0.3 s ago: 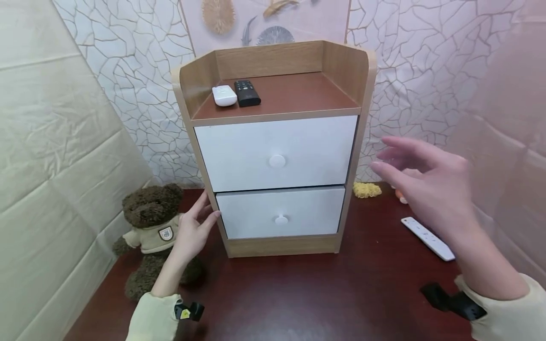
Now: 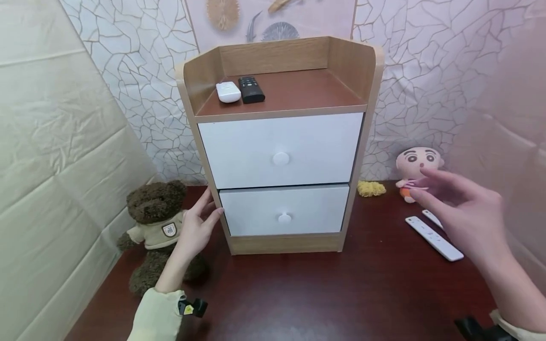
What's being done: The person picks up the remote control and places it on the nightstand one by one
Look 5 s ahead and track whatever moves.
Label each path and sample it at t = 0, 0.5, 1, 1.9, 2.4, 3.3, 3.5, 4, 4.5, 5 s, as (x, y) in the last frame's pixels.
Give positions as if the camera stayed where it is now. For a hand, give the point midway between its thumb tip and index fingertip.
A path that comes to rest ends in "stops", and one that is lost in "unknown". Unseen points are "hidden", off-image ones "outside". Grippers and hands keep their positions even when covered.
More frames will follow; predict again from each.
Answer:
white remote control: (434, 238) (434, 238) (434, 238) (434, 238) (434, 238) (432, 237) (434, 237) (445, 225) (456, 216) (465, 203)
right hand: (418, 181) (442, 207) (464, 226) (458, 237) (452, 245) (451, 248) (455, 247) (457, 240) (474, 232) (486, 220)

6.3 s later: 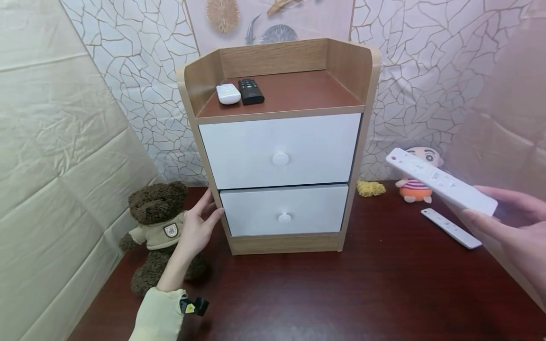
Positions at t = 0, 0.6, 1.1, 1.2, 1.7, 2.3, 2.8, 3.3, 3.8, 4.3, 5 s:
white remote control: (442, 181) (421, 173) (402, 154) (397, 148) (371, 121) (343, 104) (324, 95) (309, 89) (299, 77) (292, 73) (287, 83)
right hand: (472, 200) (450, 192) (435, 172) (429, 167) (401, 138) (367, 114) (345, 102) (329, 94) (317, 82) (311, 79) (301, 86)

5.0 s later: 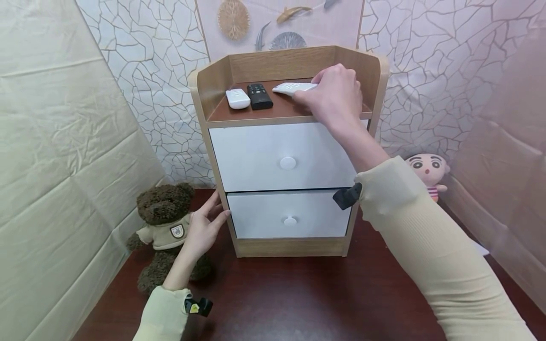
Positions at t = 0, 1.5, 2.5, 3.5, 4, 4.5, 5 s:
right hand: (309, 92) (299, 101) (296, 95) (311, 82) (353, 87) (419, 111) (463, 148)

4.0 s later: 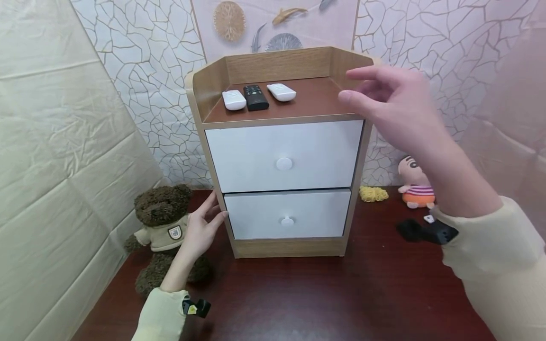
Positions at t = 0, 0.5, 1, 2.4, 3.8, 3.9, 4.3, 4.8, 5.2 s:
white remote control: (429, 219) (429, 219) (429, 219) (429, 219) (451, 235) (452, 234) (451, 235) (448, 233) (446, 231)
right hand: (347, 88) (413, 111) (457, 148) (476, 219) (470, 240) (469, 241) (467, 245) (470, 245) (461, 245)

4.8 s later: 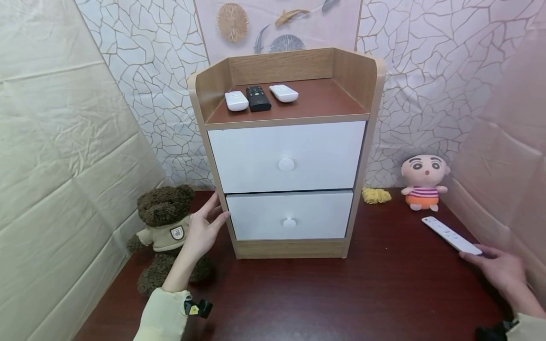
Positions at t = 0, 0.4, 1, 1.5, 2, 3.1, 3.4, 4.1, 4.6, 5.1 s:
white remote control: (451, 236) (449, 234) (453, 215) (455, 200) (457, 183) (468, 154) (455, 149) (405, 139) (373, 120) (357, 108)
right hand: (475, 248) (465, 248) (474, 231) (480, 217) (482, 200) (496, 172) (489, 168) (442, 158) (408, 136) (384, 118)

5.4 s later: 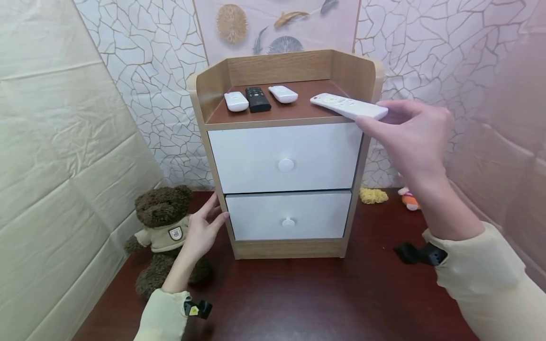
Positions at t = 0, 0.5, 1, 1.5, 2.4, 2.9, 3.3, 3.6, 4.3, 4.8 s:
white remote control: (349, 107) (333, 102) (325, 101) (320, 96) (311, 94) (308, 93) stops
right hand: (371, 111) (351, 104) (336, 104) (330, 102) (319, 102) (319, 101) (319, 104) (318, 102) (320, 92) (321, 89)

